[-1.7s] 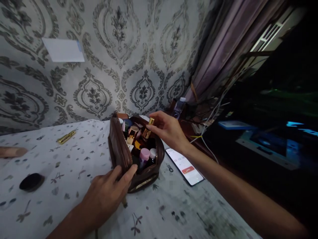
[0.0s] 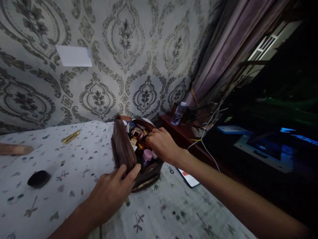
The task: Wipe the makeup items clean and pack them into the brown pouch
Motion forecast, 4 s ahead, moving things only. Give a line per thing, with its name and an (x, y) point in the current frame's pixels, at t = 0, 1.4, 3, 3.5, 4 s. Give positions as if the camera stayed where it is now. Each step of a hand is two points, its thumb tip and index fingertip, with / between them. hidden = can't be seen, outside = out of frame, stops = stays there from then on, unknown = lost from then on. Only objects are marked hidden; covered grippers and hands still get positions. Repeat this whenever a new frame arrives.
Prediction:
white wipe: hidden (62, 207) hidden (82, 232) hidden
left hand: (129, 178)/(139, 164) (68, 206)/(79, 191) unknown
right hand: (150, 142)/(149, 145) (151, 145)/(151, 147) (139, 128)/(140, 127) (142, 129)/(143, 127) (156, 134)/(159, 135)

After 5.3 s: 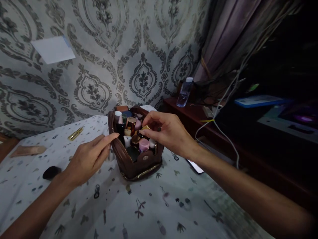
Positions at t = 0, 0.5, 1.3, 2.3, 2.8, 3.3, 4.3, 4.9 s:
gold and black cosmetic tube: (144, 131) (129, 129) (113, 125) (124, 134) (123, 132) (122, 135) hidden hidden
white wipe: hidden hidden (108, 142) (120, 156) (120, 155) (117, 158) (122, 157) (124, 156)
left hand: (109, 145)/(118, 134) (115, 142)/(120, 132) (114, 120)/(114, 121) (129, 137)/(125, 135) (126, 137)/(125, 136) (123, 137)/(123, 136) (121, 137)/(118, 140) (124, 136)/(121, 139)
right hand: (142, 131)/(142, 130) (137, 122)/(142, 124) (140, 140)/(141, 147) (140, 136)/(133, 141) (134, 137)/(129, 136) (131, 143)/(128, 141) (135, 126)/(131, 125) (136, 126)/(129, 125)

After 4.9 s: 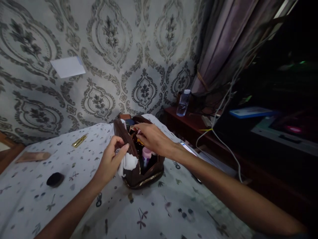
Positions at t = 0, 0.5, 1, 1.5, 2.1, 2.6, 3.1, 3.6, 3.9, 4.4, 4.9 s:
brown leather pouch: (140, 154) (141, 153) (135, 149) stops
slim gold makeup tube: (79, 141) (79, 141) (80, 140) (92, 156) (80, 202) outside (76, 202) (72, 207) (70, 222) outside hidden
white wipe: (128, 162) (127, 163) (109, 169) (95, 173) (78, 229) outside (78, 227) (74, 231) outside (75, 227) (86, 212)
left hand: (128, 143)/(125, 146) (126, 146)/(124, 147) (79, 142)/(80, 140) (91, 160)/(93, 157) (80, 200)/(83, 193) (72, 213)/(61, 222) (74, 207)/(85, 197) (74, 210)/(75, 216) (78, 212)/(85, 222) (76, 201)/(76, 211) (90, 226)/(95, 197)
right hand: (138, 134)/(132, 133) (138, 134)/(132, 130) (122, 199)/(108, 198) (94, 184)/(97, 174) (76, 222)/(80, 211) outside (68, 234)/(80, 215) (82, 224)/(82, 223) (74, 232)/(79, 211) outside/(80, 221) (79, 221)/(91, 208)

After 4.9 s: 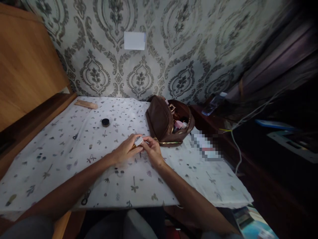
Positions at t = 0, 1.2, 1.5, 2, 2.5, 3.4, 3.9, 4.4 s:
slim gold makeup tube: hidden hidden (136, 137) (140, 135) (140, 135) (203, 129) (195, 124) (185, 125)
white wipe: (139, 141) (139, 141) (130, 129) (136, 139) (134, 139) (168, 150) (178, 141) (177, 141)
left hand: (142, 148)/(144, 136) (138, 142)/(140, 142) (131, 131)/(132, 133) (142, 142)/(141, 143) (140, 140)/(141, 140) (176, 144)/(176, 132) (180, 143)/(184, 135) (179, 143)/(183, 134)
right hand: (140, 141)/(141, 141) (140, 140)/(138, 144) (141, 140)/(141, 142) (136, 142)/(141, 144) (138, 142)/(139, 141) (208, 126)/(212, 123) (194, 126)/(198, 118) (188, 128)/(183, 122)

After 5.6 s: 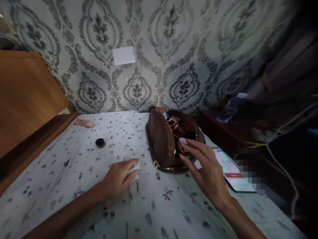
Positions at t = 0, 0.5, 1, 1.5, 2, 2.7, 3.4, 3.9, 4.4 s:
small round black jar: (100, 143) (110, 151) (122, 159) (137, 175) (140, 172) (129, 168) (135, 172) (132, 170) (131, 170)
white wipe: (135, 169) (104, 142) (119, 156) (137, 170) (136, 172) (122, 163) (128, 173) (124, 169) (122, 167)
left hand: (136, 170)/(140, 161) (104, 142)/(105, 138) (120, 157)/(123, 152) (132, 175)/(138, 161) (131, 178)/(136, 166) (118, 164)/(126, 157) (125, 175)/(132, 172) (121, 169)/(126, 166) (121, 167)/(126, 165)
right hand: (182, 155)/(179, 144) (141, 179)/(135, 178) (117, 176)/(120, 159) (123, 180)/(127, 173) (126, 179)/(130, 173) (119, 185)/(125, 170) (121, 182)/(128, 165) (120, 185)/(125, 167) (120, 182)/(126, 167)

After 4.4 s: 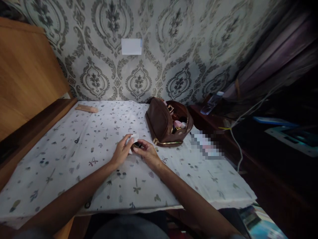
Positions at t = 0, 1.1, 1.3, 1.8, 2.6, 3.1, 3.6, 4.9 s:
white wipe: (134, 139) (132, 148) (133, 145) (132, 148) (133, 145) (133, 146) (130, 146) (131, 150)
left hand: (134, 138)/(136, 139) (137, 143)/(139, 135) (140, 147)/(139, 134) (138, 147)/(141, 137) (139, 148)/(139, 139) (141, 153)/(140, 138) (137, 144)/(138, 146) (142, 157)/(141, 142)
right hand: (133, 149)/(135, 141) (137, 147)/(138, 141) (141, 142)/(141, 139) (139, 143)/(136, 142) (139, 142)/(135, 148) (139, 142)/(133, 148) (137, 144)/(134, 148) (140, 142)/(138, 143)

